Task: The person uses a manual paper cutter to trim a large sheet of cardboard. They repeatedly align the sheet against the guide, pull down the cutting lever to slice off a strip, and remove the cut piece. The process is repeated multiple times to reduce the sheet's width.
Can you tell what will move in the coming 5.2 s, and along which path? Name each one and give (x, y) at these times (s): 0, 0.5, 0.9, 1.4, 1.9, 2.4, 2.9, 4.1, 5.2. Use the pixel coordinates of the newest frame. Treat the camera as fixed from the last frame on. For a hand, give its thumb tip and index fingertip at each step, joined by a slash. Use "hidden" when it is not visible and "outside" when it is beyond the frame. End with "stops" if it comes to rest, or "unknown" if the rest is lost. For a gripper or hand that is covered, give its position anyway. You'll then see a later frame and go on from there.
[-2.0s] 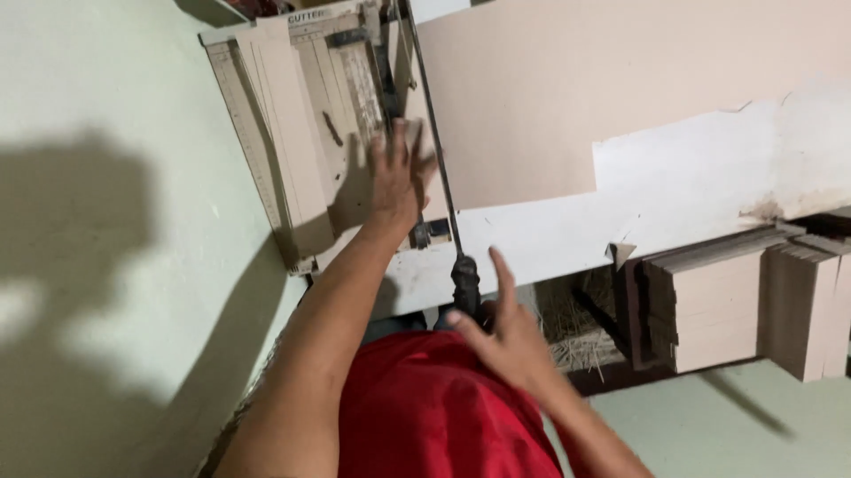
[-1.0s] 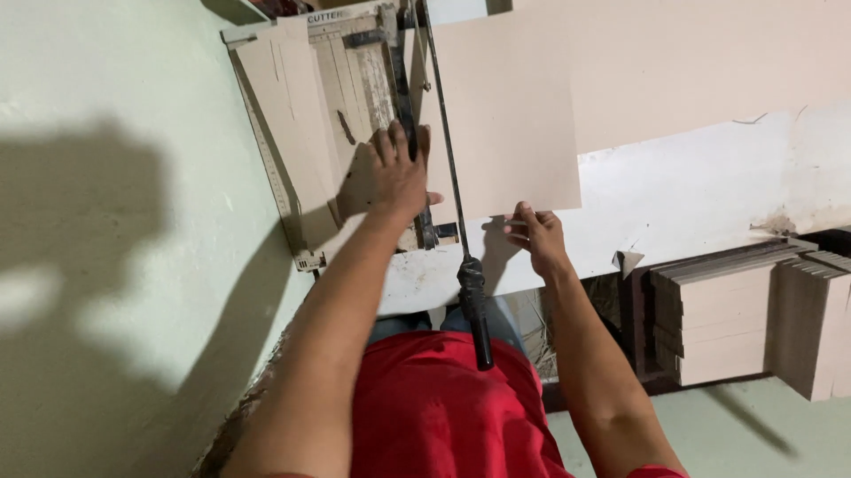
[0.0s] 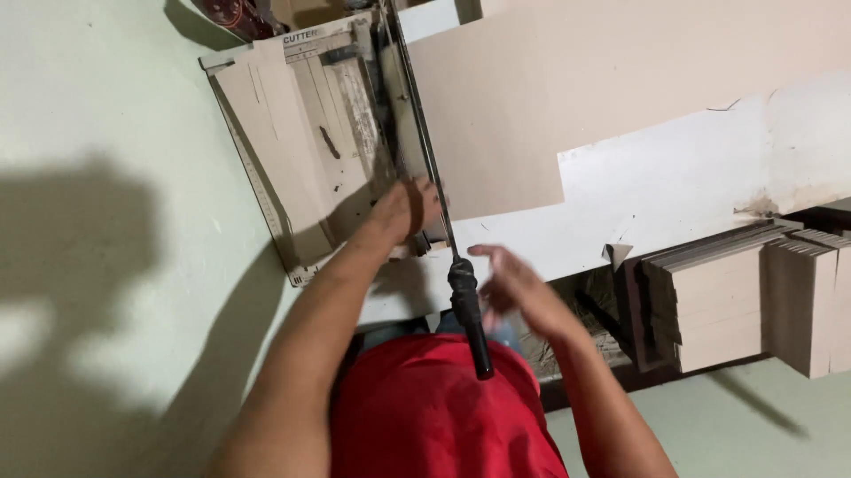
cutter lever with black handle: (461, 274) (461, 274) (461, 274) (452, 266) (451, 259) (464, 269) stops
short beige cardboard sheet: (484, 122) (470, 134) (466, 115) (466, 115) (466, 115) (466, 115) (460, 134) (461, 116) (440, 133)
narrow cardboard strip: hidden hidden hidden hidden (410, 127) (353, 142) hidden hidden hidden
left hand: (427, 209)/(436, 187) (370, 219)/(368, 206) (428, 205)/(402, 135) (422, 204)/(405, 136) (422, 204)/(405, 137) (390, 244)/(388, 240) (407, 197)/(401, 149) (434, 203)/(424, 146) (414, 197)/(405, 146)
right hand: (494, 261)/(481, 245) (520, 211)/(517, 218) (493, 197)/(486, 226) (452, 301)/(460, 252) (455, 292)/(466, 248) (519, 190)/(558, 156) (511, 194)/(517, 170) (440, 299)/(468, 251) (487, 200)/(490, 173)

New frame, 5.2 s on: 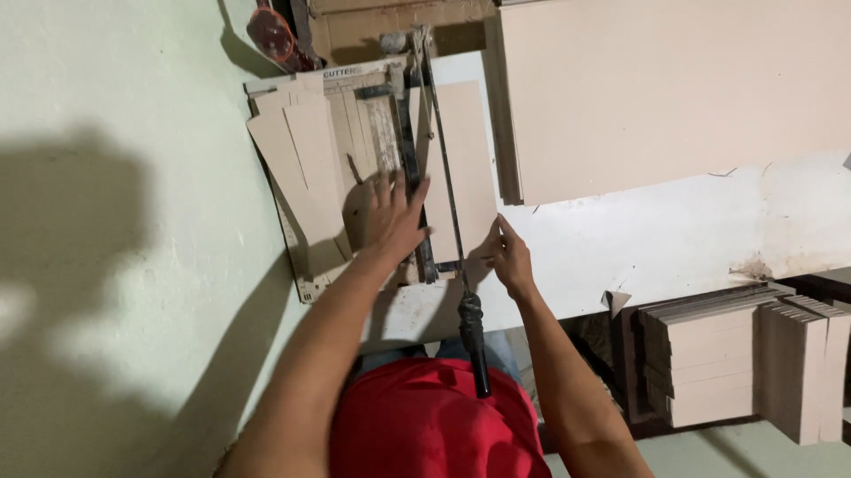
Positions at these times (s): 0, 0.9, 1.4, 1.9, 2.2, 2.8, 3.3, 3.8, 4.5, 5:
short beige cardboard sheet: (457, 173) (467, 169) (467, 169) (467, 169) (467, 169) (471, 166) (472, 165) (473, 160) (490, 143) (461, 189)
pile of cardboard strips: (300, 175) (300, 175) (300, 175) (300, 175) (300, 175) (303, 173) (318, 165) stops
narrow cardboard strip: hidden hidden hidden (434, 166) (356, 178) hidden hidden hidden hidden hidden
left hand: (429, 230)/(425, 182) (436, 233)/(424, 166) (435, 233)/(423, 168) (421, 183)/(440, 174) (404, 266)/(403, 273) (354, 206)/(287, 180) (350, 212)/(306, 174) (351, 221)/(306, 185) (351, 228)/(306, 194) (406, 225)/(396, 184)
right hand: (496, 239)/(500, 214) (454, 319)/(466, 281) (458, 329)/(468, 286) (456, 337)/(486, 282) (483, 241)/(502, 228) (470, 236)/(506, 205) (456, 235)/(496, 195) (461, 239)/(507, 202) (500, 214)/(515, 190) (473, 236)/(483, 213)

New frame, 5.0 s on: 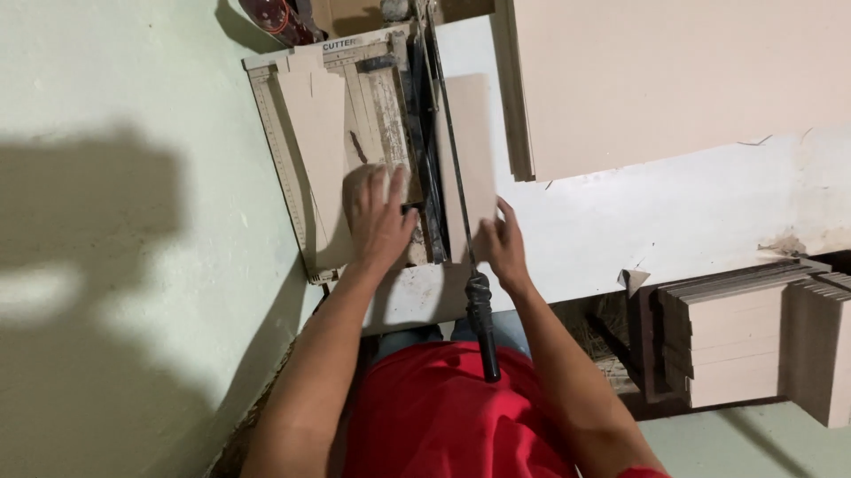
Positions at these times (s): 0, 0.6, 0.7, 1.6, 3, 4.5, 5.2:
cutter lever with black handle: (477, 287) (477, 287) (477, 287) (466, 268) (474, 289) stops
short beige cardboard sheet: (468, 166) (447, 139) (450, 140) (450, 140) (438, 146) (439, 142) (401, 203)
left hand: (411, 206)/(400, 164) (443, 219)/(430, 155) (440, 220)/(429, 155) (437, 222)/(428, 159) (417, 220)/(414, 200) (444, 218)/(444, 170) (377, 241)/(389, 242)
right hand: (481, 216)/(492, 191) (472, 190)/(484, 169) (483, 206)/(491, 182) (464, 294)/(474, 260) (456, 211)/(463, 212) (460, 332)/(499, 268) (480, 321)/(487, 271)

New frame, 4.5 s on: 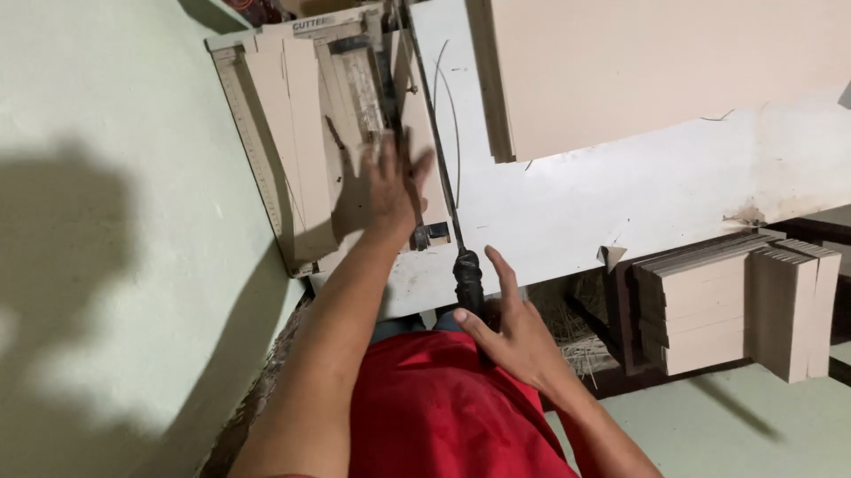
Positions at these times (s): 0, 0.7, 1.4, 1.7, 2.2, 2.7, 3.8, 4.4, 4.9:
short beige cardboard sheet: (420, 126) (389, 182) hidden hidden hidden hidden hidden hidden hidden
long beige cardboard sheet: hidden hidden (686, 42) (681, 42) (689, 65) (650, 99) (615, 96) (615, 96) (624, 98)
pile of cardboard strips: (293, 141) (293, 141) (295, 123) (301, 132) (305, 126) (292, 129) stops
left hand: (428, 203)/(427, 155) (366, 223)/(379, 223) (337, 130)/(263, 102) (320, 134)/(264, 101) (334, 136)/(279, 95) (403, 194)/(394, 154) (421, 200)/(408, 129) (425, 183)/(428, 162) (343, 234)/(338, 222)
right hand: (454, 311)/(488, 247) (475, 297)/(477, 249) (586, 141)/(583, 150) (595, 125)/(593, 140) (593, 175)/(598, 186) (556, 208)/(557, 226) (437, 300)/(470, 239) (456, 301)/(484, 235) (561, 183)/(565, 197)

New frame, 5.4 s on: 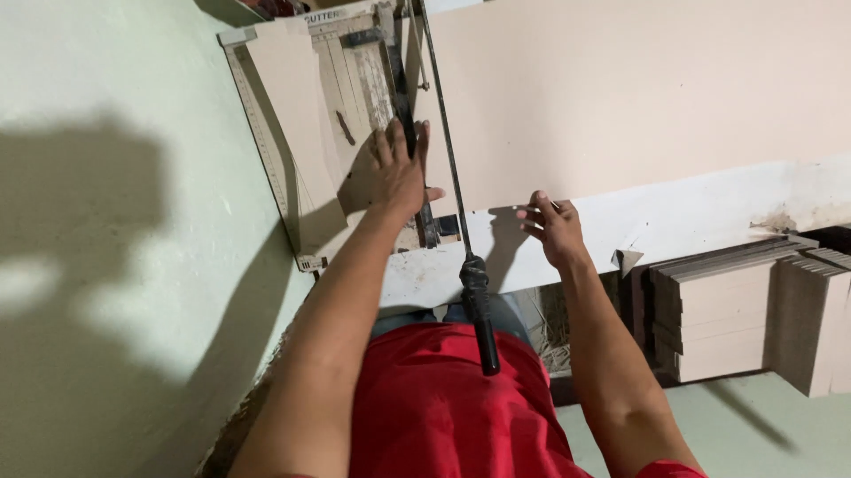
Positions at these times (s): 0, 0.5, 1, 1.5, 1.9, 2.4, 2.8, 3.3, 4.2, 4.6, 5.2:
long beige cardboard sheet: (636, 96) (648, 96) (648, 96) (659, 108) (644, 104) (657, 105) stops
left hand: (439, 191)/(421, 127) (433, 198)/(420, 130) (462, 201)/(461, 176) (323, 218)/(330, 219) (398, 202)/(399, 180) (434, 196)/(421, 130) (438, 198)/(425, 129) (443, 178)/(450, 177) (346, 172)/(281, 133) (356, 159)/(301, 114) (434, 197)/(420, 130)
right hand: (538, 190)/(536, 201) (453, 298)/(471, 248) (490, 280)/(494, 250) (578, 203)/(584, 217) (543, 197)/(543, 206) (448, 305)/(479, 252) (462, 290)/(475, 252) (490, 265)/(487, 247) (570, 196)/(583, 212) (547, 203)/(550, 215) (455, 295)/(480, 236)

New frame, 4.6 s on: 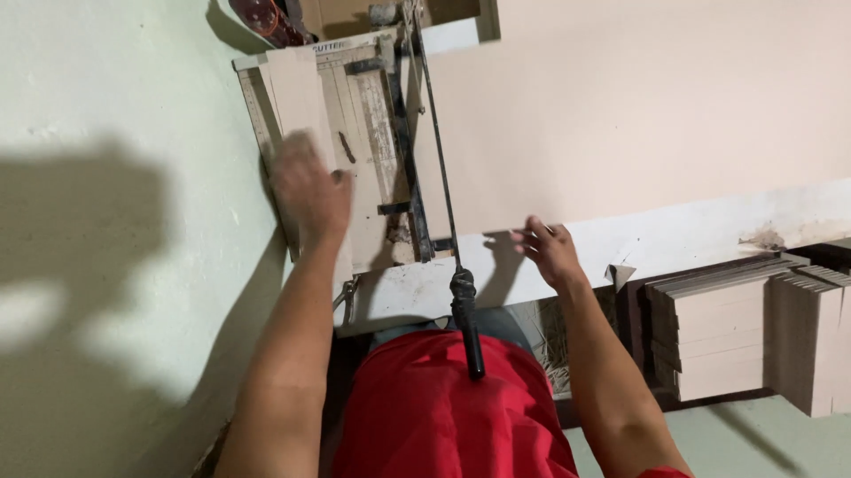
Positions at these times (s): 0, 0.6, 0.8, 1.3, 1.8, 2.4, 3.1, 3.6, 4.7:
long beige cardboard sheet: (636, 122) (634, 122) (634, 122) (634, 122) (634, 122) (644, 113) (627, 146) (625, 126) (625, 126)
narrow cardboard strip: hidden hidden hidden (424, 145) (374, 151) hidden hidden hidden hidden
left hand: (354, 174)/(303, 133) (428, 211)/(415, 149) (428, 212)/(417, 148) (428, 211)/(417, 149) (405, 245)/(400, 254) (390, 236)/(390, 221) (424, 207)/(415, 176) (427, 214)/(415, 150) (450, 226)/(443, 233)
right hand: (536, 217)/(539, 228) (446, 302)/(470, 246) (448, 300)/(461, 262) (458, 295)/(465, 255) (515, 228)/(518, 233) (553, 193)/(552, 201) (524, 237)/(522, 247) (495, 233)/(496, 245) (493, 273)/(486, 254)

